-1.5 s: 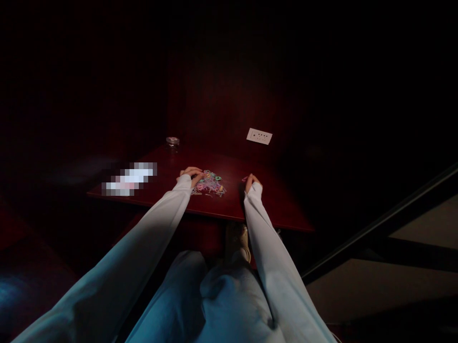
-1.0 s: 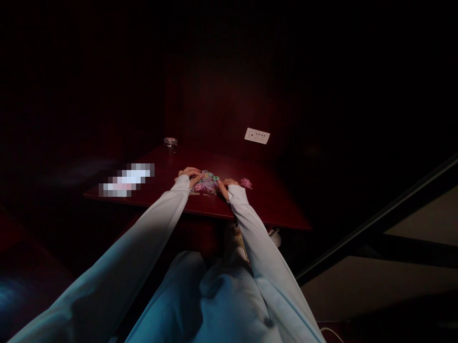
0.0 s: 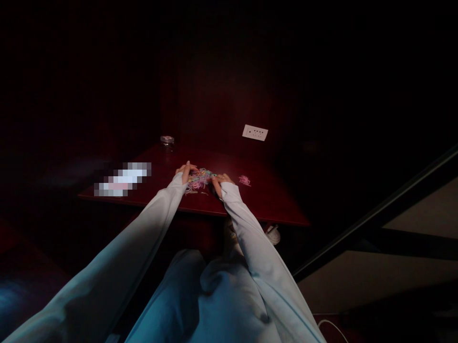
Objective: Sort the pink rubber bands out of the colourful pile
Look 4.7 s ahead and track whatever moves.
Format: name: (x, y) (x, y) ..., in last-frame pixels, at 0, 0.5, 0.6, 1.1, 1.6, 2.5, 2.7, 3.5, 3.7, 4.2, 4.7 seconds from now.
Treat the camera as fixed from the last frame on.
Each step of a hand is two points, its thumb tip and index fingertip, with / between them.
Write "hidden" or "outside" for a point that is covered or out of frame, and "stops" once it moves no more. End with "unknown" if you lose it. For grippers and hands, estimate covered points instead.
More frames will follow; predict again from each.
left hand: (186, 159)/(197, 172) (187, 160)/(197, 172) (188, 161)/(197, 172) (196, 170)/(198, 174) (197, 173)/(200, 174) (201, 175)/(200, 177) (200, 175)/(200, 177) (201, 175)/(199, 177) (201, 175)/(199, 177) (200, 176)/(199, 177) (198, 173)/(197, 175)
right hand: (211, 177)/(208, 184) (201, 186)/(203, 183) (200, 186)/(203, 182) (203, 184)/(204, 184) (208, 180)/(208, 180) (204, 182)/(204, 182) (203, 182)/(204, 180) (204, 181)/(205, 183) stops

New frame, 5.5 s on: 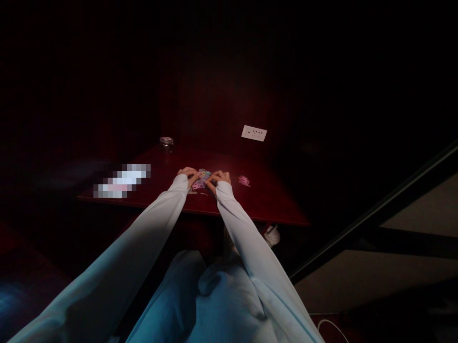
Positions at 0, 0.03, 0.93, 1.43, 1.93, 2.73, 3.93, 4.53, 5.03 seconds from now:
pink rubber band: (203, 178) (203, 178) (203, 179) (203, 179) (203, 179) (206, 179) (203, 180) (206, 180) (242, 179)
right hand: (204, 180)/(206, 183) (204, 180)/(206, 183) (204, 181)/(205, 182) (203, 181)/(204, 182) (204, 182)/(204, 183) (208, 178)/(207, 180) (204, 181)/(204, 182) (206, 179)/(206, 181) (246, 177)/(244, 179)

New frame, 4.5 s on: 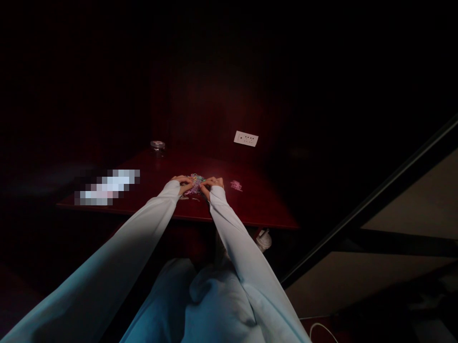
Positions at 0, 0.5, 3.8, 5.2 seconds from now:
pink rubber band: (198, 184) (234, 183) hidden hidden
left hand: (194, 183)/(192, 185) (189, 181)/(190, 181) (191, 196)/(191, 195) (196, 188)/(196, 179)
right hand: (199, 183)/(198, 185) (238, 181)/(237, 183) (212, 193)/(210, 193) (201, 188)/(197, 178)

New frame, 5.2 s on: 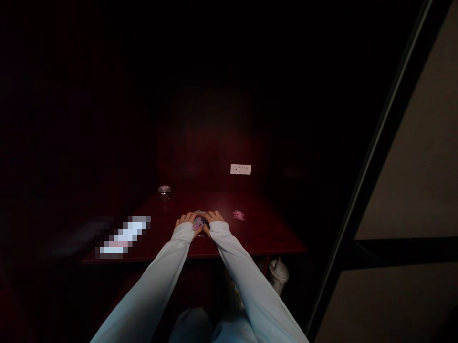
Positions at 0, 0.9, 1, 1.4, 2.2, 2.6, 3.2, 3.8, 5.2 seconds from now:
left hand: (200, 225)/(199, 216) (195, 208)/(194, 216) (197, 209)/(193, 218) (197, 200)/(197, 196) (192, 206)/(191, 213) (195, 211)/(196, 211) (200, 218)/(201, 209) (198, 214)/(198, 214) (200, 216)/(198, 218)
right hand: (204, 225)/(200, 215) (204, 210)/(200, 211) (206, 208)/(201, 209) (198, 204)/(194, 203) (201, 225)/(199, 213) (205, 218)/(202, 215) (203, 215)/(202, 214) (204, 214)/(202, 214) (205, 213)/(204, 217)

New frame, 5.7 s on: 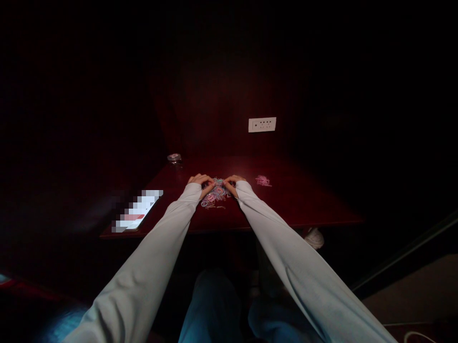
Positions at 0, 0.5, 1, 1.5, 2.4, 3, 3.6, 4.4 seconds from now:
pink rubber band: (219, 182) (221, 181) (228, 178) hidden hidden hidden hidden hidden
left hand: (215, 184)/(213, 186) (214, 183)/(213, 185) (212, 182)/(211, 186) (206, 179)/(209, 176) (210, 175)/(215, 176) (211, 178)/(218, 181) (210, 177)/(213, 185) (216, 189)/(214, 179)
right hand: (223, 182)/(222, 184) (224, 182)/(223, 184) (228, 181)/(225, 180) (238, 180)/(232, 181) (227, 186)/(219, 176) (230, 183)/(220, 177) (227, 186)/(220, 186) (230, 184)/(226, 185)

